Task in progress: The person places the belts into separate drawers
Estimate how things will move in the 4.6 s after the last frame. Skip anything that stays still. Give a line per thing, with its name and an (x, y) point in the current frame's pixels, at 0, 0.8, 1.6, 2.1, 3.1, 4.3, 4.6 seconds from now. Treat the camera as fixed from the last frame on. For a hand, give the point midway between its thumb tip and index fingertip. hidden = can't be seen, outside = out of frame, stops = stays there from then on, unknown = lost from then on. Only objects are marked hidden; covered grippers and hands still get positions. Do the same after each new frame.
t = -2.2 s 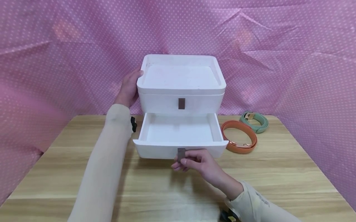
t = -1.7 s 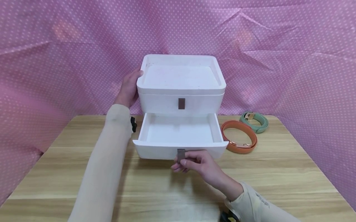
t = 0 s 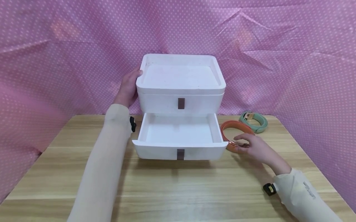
coiled orange belt: (238, 136) (239, 137) (243, 133) (246, 130) (241, 122) (209, 130) (206, 130)
right hand: (231, 144) (233, 149) (240, 142) (242, 138) (240, 134) (208, 141) (204, 140)

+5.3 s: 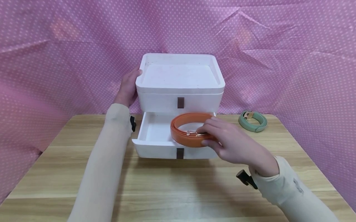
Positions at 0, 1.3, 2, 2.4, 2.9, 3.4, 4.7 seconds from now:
coiled orange belt: (195, 129) (189, 125) (188, 128) (187, 128) stops
right hand: (196, 139) (191, 132) (188, 140) (188, 141) (186, 139) (187, 153) (176, 165)

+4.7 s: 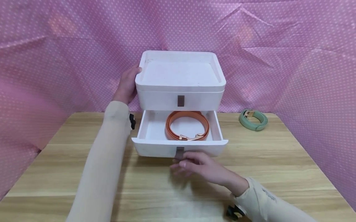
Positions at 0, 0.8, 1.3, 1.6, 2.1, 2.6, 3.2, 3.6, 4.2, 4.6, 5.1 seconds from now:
white plastic drawer with brown tab: (180, 142) (180, 142) (181, 140) (181, 138) (181, 137) (181, 135) (181, 134) (181, 133) (180, 131) stops
right hand: (175, 164) (172, 156) (173, 152) (173, 151) (173, 148) (172, 149) (172, 147) (173, 145) (173, 143) (173, 142) (173, 140)

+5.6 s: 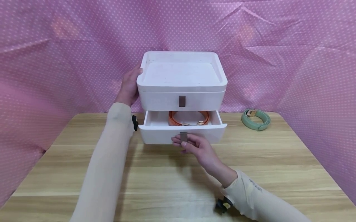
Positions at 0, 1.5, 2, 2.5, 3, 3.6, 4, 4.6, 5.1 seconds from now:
white plastic drawer with brown tab: (182, 129) (182, 126) (182, 125) (182, 125) (182, 124) stops
right hand: (175, 139) (175, 135) (175, 135) (175, 134) (175, 133) (175, 132) stops

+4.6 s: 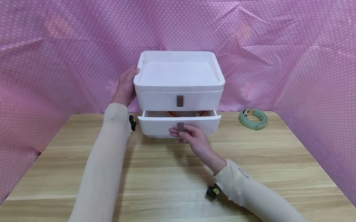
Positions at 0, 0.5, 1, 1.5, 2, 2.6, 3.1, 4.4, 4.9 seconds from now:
right hand: (173, 129) (173, 129) (173, 128) (173, 127) (173, 125) (173, 123) stops

